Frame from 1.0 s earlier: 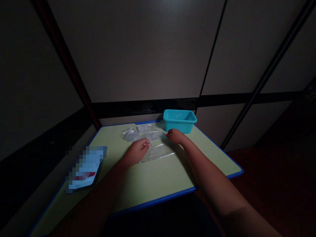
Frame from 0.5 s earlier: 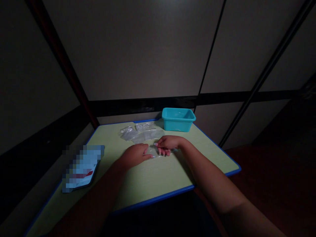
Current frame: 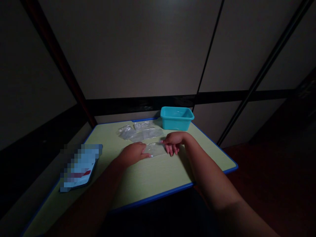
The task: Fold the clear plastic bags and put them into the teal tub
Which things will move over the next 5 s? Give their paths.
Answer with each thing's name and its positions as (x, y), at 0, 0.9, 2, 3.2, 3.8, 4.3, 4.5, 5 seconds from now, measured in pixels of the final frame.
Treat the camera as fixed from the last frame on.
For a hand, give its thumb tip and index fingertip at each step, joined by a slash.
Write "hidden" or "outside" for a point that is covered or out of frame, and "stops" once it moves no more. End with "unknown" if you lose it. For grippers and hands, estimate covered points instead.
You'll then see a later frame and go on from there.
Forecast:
clear plastic bag: (154, 149) (148, 150) (150, 147) (133, 151) (143, 149) (141, 149) (141, 147) (140, 146)
left hand: (150, 156)/(143, 154) (149, 155)/(144, 153) (146, 155)/(140, 152) (160, 151)/(154, 138) (141, 141)/(134, 135) (132, 137)/(126, 141) (131, 149)/(125, 150) (123, 155)/(121, 154)
right hand: (158, 141)/(169, 153) (150, 139)/(149, 150) (158, 129)/(160, 135) (151, 155)/(144, 140) (147, 146)/(145, 137) (147, 146)/(146, 137) (151, 146)/(150, 136) (148, 145)/(148, 134)

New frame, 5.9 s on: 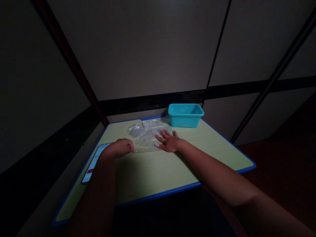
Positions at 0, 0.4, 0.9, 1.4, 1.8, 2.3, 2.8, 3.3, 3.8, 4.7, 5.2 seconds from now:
clear plastic bag: (150, 144) (154, 143) (142, 147) (159, 147) (152, 145) (156, 145) (160, 144) (158, 145) (159, 147) stops
left hand: (129, 151)/(132, 153) (158, 142)/(155, 132) (167, 148)/(162, 135) (158, 144)/(153, 135) (142, 137)/(135, 132) (155, 143)/(150, 132) (157, 149)/(157, 139) (157, 151)/(153, 137) (158, 153)/(153, 139) (158, 153)/(155, 140) (154, 143)/(155, 143)

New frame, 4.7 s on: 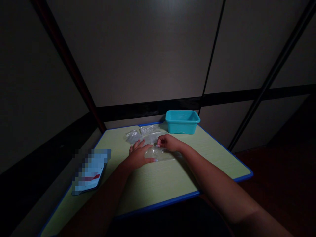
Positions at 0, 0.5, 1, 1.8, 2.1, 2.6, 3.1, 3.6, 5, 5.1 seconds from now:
left hand: (155, 160)/(152, 147) (150, 150)/(152, 150) (149, 148)/(150, 150) (148, 150)/(146, 153) (149, 153)/(146, 154) (156, 154)/(156, 141) (159, 159)/(159, 147) (154, 154)/(154, 143) (149, 143)/(149, 140) (143, 136)/(147, 138)
right hand: (158, 146)/(159, 148) (156, 145)/(159, 147) (158, 148)/(161, 150) (161, 148)/(164, 148) (161, 147)/(164, 147) (164, 148)/(166, 148) (168, 141)/(172, 139) (156, 150)/(161, 156) (161, 140)/(168, 147) (160, 141)/(166, 147)

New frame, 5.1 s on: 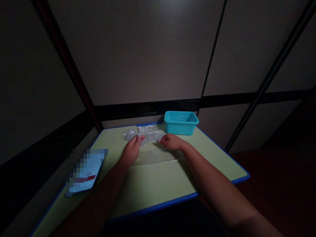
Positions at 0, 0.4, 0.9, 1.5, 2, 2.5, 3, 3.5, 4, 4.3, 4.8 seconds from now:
clear plastic bag: (152, 156) (153, 155) (153, 156) (158, 154) (157, 156) (157, 155) (156, 155) (156, 155) (156, 153) (155, 151) (156, 145)
left hand: (141, 136)/(145, 138) (126, 130)/(138, 137) (147, 140)/(148, 143) (156, 158)/(158, 147) (155, 160)/(157, 149) (153, 160)/(155, 148) (153, 160)/(154, 149) (153, 159)/(154, 148) (161, 169)/(153, 147) (162, 164)/(151, 144) (153, 150)/(154, 143)
right hand: (158, 141)/(164, 148) (158, 142)/(163, 147) (159, 142)/(165, 146) (166, 145)/(171, 144) (169, 152)/(172, 150) (164, 151)/(170, 149) (163, 145)/(169, 146) (165, 149)/(171, 148) (165, 143)/(163, 143) (162, 138)/(162, 136) (162, 130)/(158, 132)

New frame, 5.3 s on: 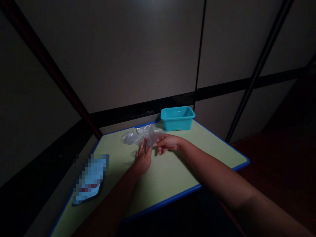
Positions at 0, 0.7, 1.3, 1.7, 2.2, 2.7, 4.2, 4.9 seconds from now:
clear plastic bag: (152, 142) (151, 149) (148, 152) (149, 154) (150, 154) (148, 152) (148, 158) (148, 158)
left hand: (149, 147)/(148, 139) (146, 141)/(148, 138) (142, 141)/(143, 142) (143, 142)/(145, 144) (143, 142)/(144, 144) (139, 140)/(140, 144) (135, 153)/(133, 154) (136, 156)/(139, 151)
right hand: (153, 148)/(153, 145) (151, 150)/(156, 148) (152, 154)/(155, 151) (153, 157)/(156, 155) (154, 156)/(156, 153) (155, 156)/(158, 153) (156, 159)/(153, 151) (155, 159)/(153, 151)

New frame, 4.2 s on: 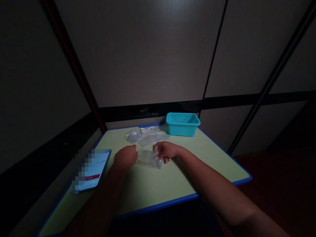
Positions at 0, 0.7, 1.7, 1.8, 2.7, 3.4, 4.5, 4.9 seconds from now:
clear plastic bag: (149, 159) (149, 159) (150, 159) (154, 160) stops
left hand: (137, 152)/(135, 153) (138, 155)/(141, 150) (143, 147)/(142, 142) (150, 149)/(151, 140) (162, 164)/(156, 147) (163, 165)/(154, 145) (162, 166)/(154, 146) (160, 163)/(152, 145)
right hand: (157, 160)/(155, 152) (156, 160)/(155, 152) (157, 152)/(152, 151) (158, 152)/(153, 151) (157, 149)/(157, 146) (162, 164)/(156, 141) (158, 154)/(160, 137) (159, 152)/(160, 137)

